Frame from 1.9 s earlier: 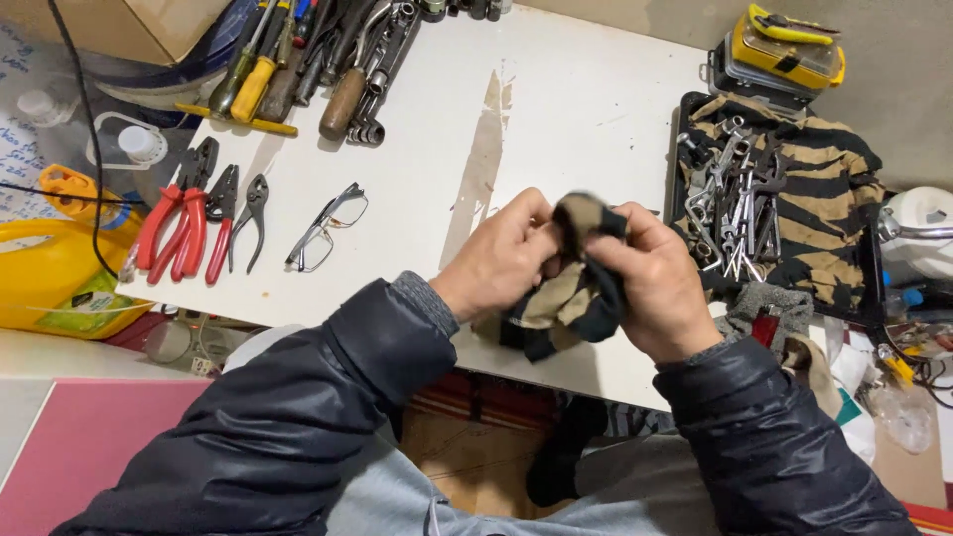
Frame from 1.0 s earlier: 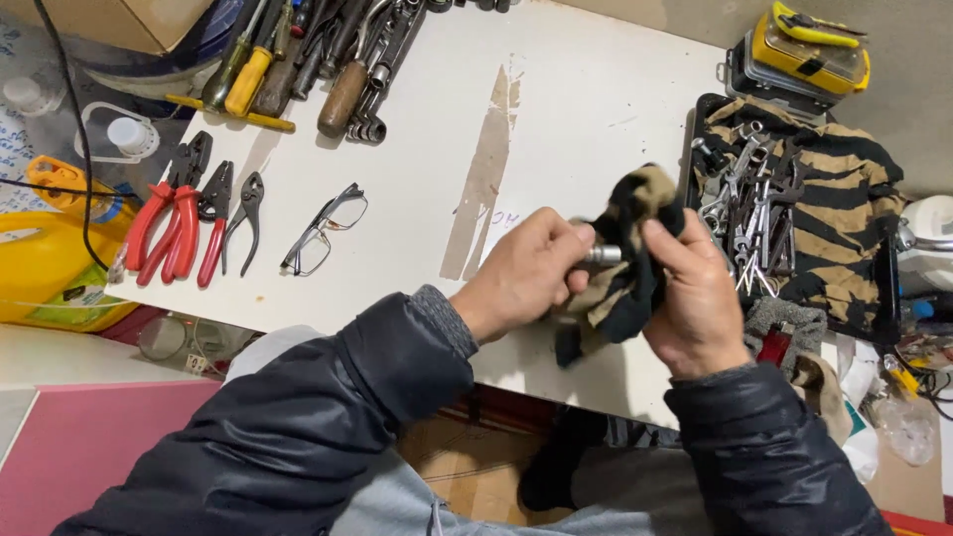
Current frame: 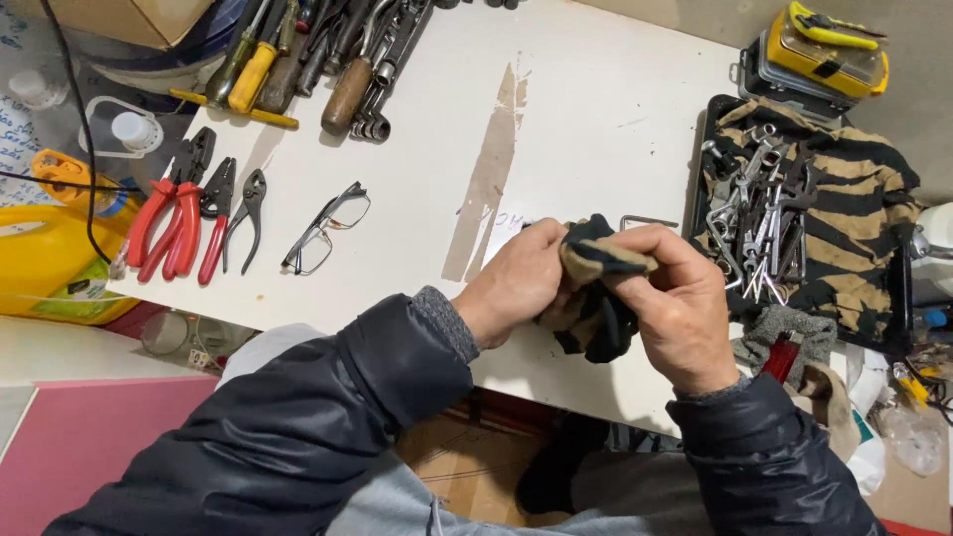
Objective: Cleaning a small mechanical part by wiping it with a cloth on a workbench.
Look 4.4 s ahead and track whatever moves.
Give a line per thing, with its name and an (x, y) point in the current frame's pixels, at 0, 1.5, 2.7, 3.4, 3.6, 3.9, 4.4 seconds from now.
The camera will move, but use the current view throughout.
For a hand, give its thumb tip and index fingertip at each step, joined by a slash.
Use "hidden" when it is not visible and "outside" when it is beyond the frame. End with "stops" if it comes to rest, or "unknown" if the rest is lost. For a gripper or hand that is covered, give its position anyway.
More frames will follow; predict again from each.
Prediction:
black and tan striped rag: (596, 283) (598, 283) (588, 282) (592, 283) (602, 281) (626, 277) (635, 272)
small steel socket: hidden (582, 278) hidden hidden hidden (585, 264) (604, 267)
left hand: (578, 239)/(579, 264) (581, 262)/(584, 272) (583, 243)/(583, 262) (582, 248)/(580, 266) (586, 260)/(585, 278) (583, 242)/(587, 266) (601, 251)/(606, 274)
right hand: (599, 269)/(601, 248) (600, 260)/(605, 255) (596, 284)/(597, 257) (598, 278)/(597, 259) (612, 268)/(612, 253) (636, 259)/(634, 227) (653, 239)/(660, 220)

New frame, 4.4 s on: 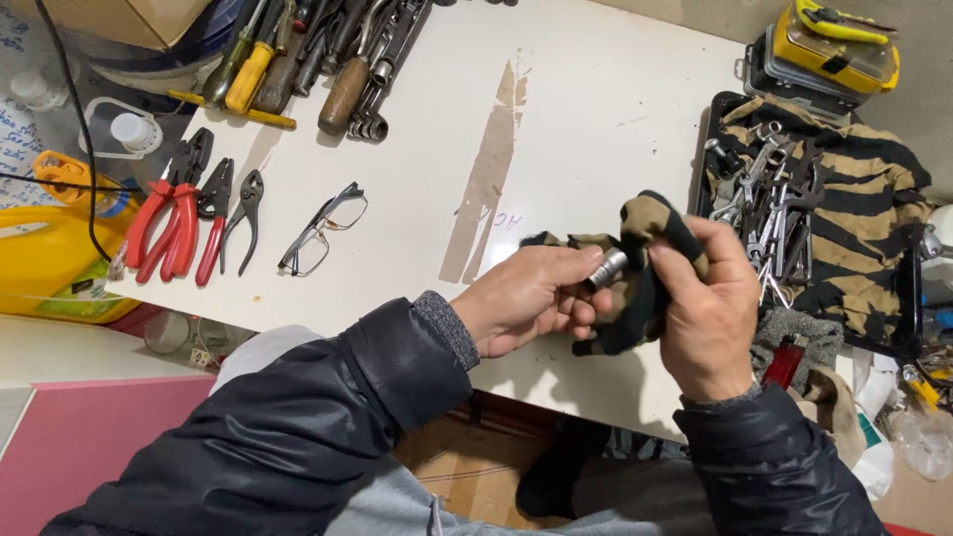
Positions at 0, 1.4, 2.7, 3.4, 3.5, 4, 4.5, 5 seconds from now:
black and tan striped rag: (637, 275) (609, 287) (611, 277) (614, 311) (616, 287) (600, 322) (592, 316) (598, 299)
left hand: (602, 253)/(608, 277) (585, 250)/(594, 265) (581, 248)/(577, 258) (594, 267)/(589, 272) (586, 250)/(582, 261) (598, 261)/(591, 270) (583, 252)/(580, 268) (585, 245)/(583, 258)
right hand: (656, 241)/(663, 222) (606, 273)/(606, 261) (631, 262)/(621, 241) (642, 237)/(633, 247) (663, 229)/(639, 233) (621, 242)/(618, 259) (604, 265)/(600, 264) (605, 268)/(599, 250)

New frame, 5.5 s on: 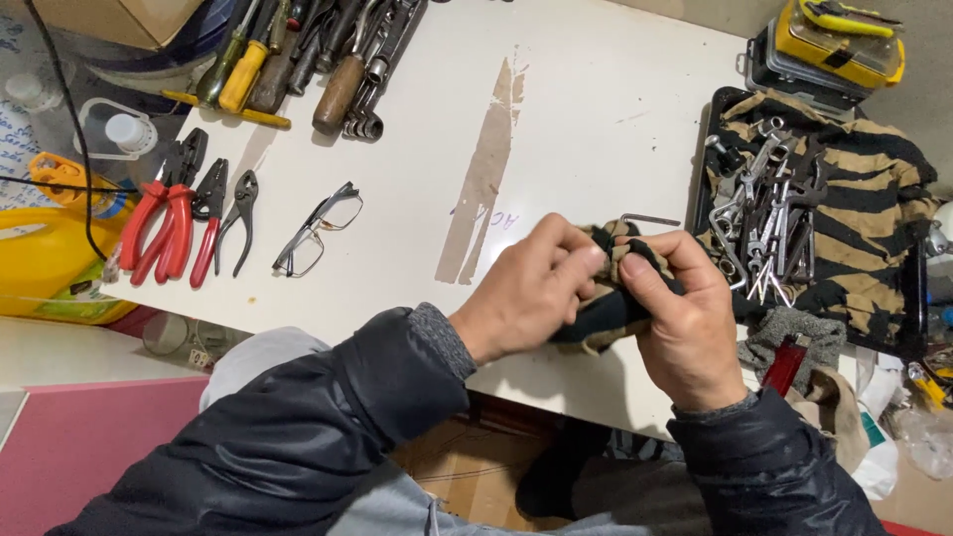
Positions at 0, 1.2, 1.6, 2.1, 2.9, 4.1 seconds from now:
black and tan striped rag: (610, 295) (600, 319) (597, 291) (606, 295) (600, 294) (598, 316)
left hand: (594, 252)/(588, 255) (591, 271)/(593, 280) (580, 246)/(579, 257) (586, 253)/(587, 262) (583, 255)/(584, 261) (596, 275)/(594, 262)
right hand: (629, 251)/(626, 250) (608, 255)/(602, 249) (607, 257)/(603, 240) (636, 240)/(623, 234) (609, 260)/(605, 245) (610, 251)/(603, 242)

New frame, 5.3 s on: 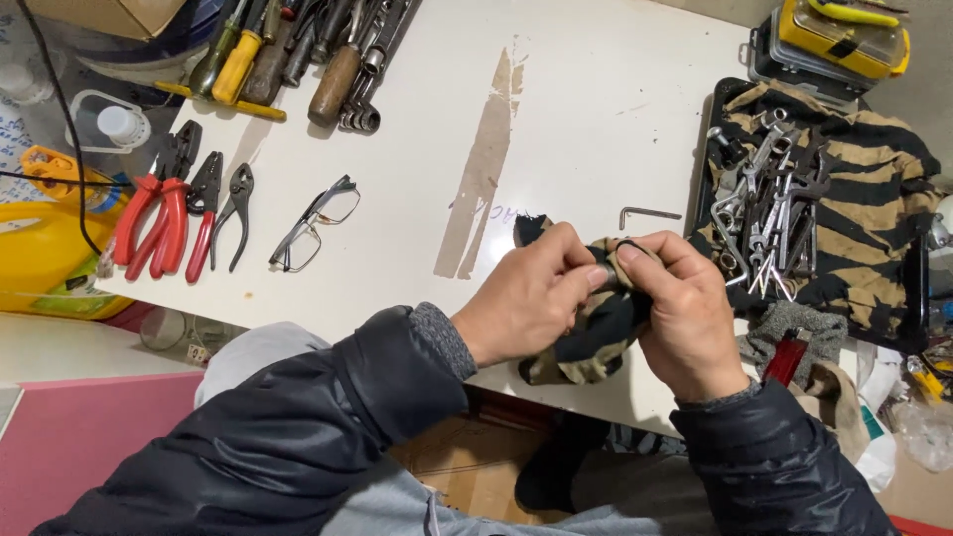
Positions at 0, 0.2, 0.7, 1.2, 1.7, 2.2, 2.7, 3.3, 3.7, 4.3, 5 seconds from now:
black and tan striped rag: (603, 320) (603, 314) (602, 308) (598, 307) (589, 294) (600, 305) (605, 302) (605, 313) (601, 319) (606, 295) (602, 298)
left hand: (597, 265)/(592, 270) (597, 266)/(591, 264) (594, 255)/(587, 260) (586, 259)/(583, 260) (575, 245)/(579, 259) (593, 254)/(587, 260) (600, 259)/(595, 249) (606, 266)/(601, 263) (603, 264)/(595, 261) (589, 254)/(587, 254) (593, 258)/(589, 261)
right hand: (625, 249)/(615, 246) (631, 239)/(620, 234) (623, 267)/(612, 245) (608, 268)/(601, 243) (597, 278)/(593, 251) (619, 254)/(611, 236) (620, 249)/(611, 227) (629, 241)/(618, 227) (618, 257)/(608, 245) stops

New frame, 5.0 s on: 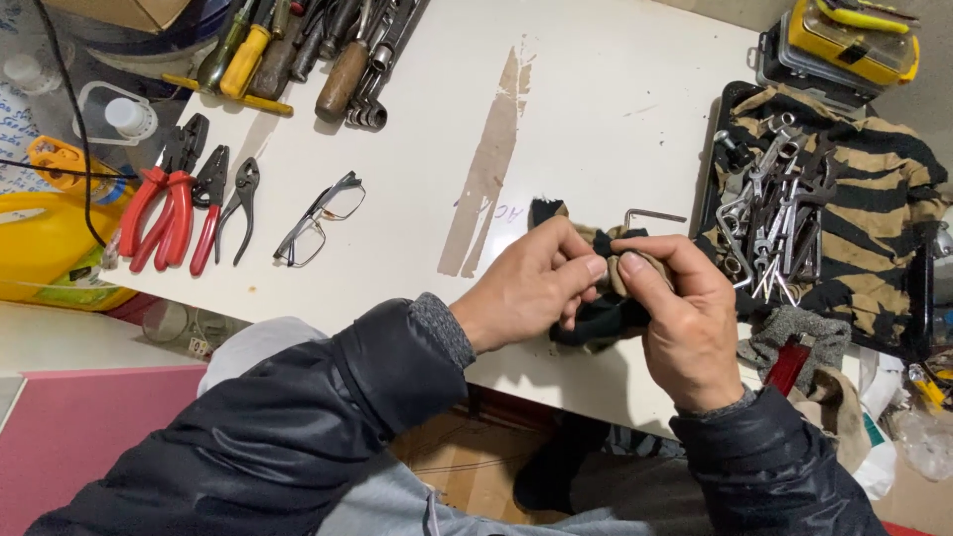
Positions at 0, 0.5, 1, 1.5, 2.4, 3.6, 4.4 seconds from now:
black and tan striped rag: (608, 302) (605, 297) (616, 309) (614, 285) (605, 321) (582, 331) (591, 344)
small steel socket: hidden hidden (622, 280) (610, 257) hidden hidden hidden
left hand: (599, 261)/(595, 265) (599, 258)/(597, 260) (606, 274)/(603, 266) (597, 253)/(594, 243) (605, 277)/(600, 269) stops
right hand: (629, 258)/(620, 245) (620, 261)/(617, 246) (645, 240)/(634, 235) (642, 253)/(635, 238) (617, 247)/(601, 240) (609, 269)/(603, 251) (640, 261)/(625, 266)

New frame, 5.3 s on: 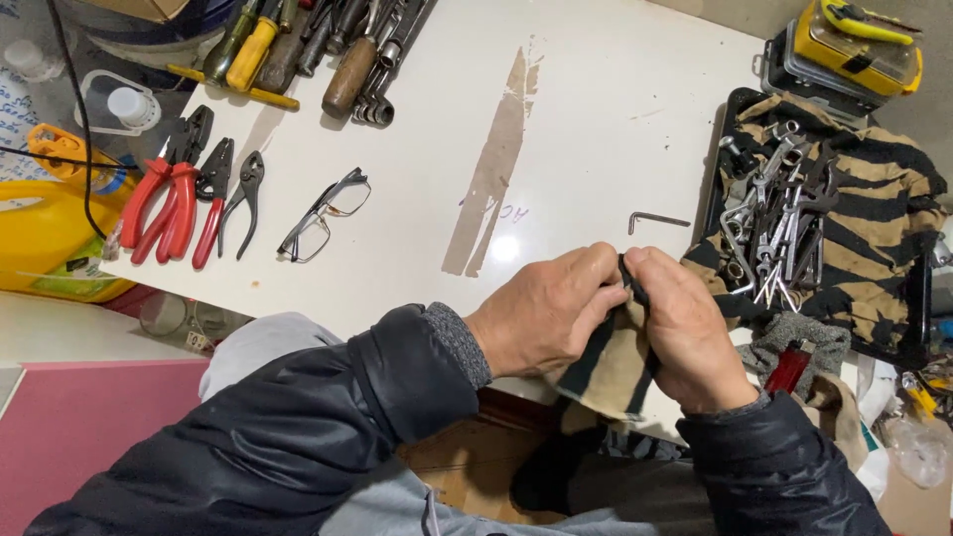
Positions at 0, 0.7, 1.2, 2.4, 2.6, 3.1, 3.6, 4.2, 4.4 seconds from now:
black and tan striped rag: (612, 354) (614, 357) (610, 343) (623, 308) (612, 316) (620, 317) (615, 335) (614, 317) (615, 313)
left hand: (623, 289)/(612, 289) (620, 292)/(606, 293) (612, 262)/(601, 274) (600, 252)/(595, 262) (601, 250)/(597, 261) (610, 262)/(605, 269) (615, 283)/(606, 282) (608, 273)/(604, 275) (608, 273)/(603, 275)
right hand: (631, 252)/(610, 283) (619, 259)/(605, 289) (643, 252)/(629, 281) (660, 241)/(647, 225) (627, 277)/(624, 241) (657, 244)/(644, 236) (631, 265)/(626, 268) (634, 262)/(630, 260) (640, 250)/(631, 246)

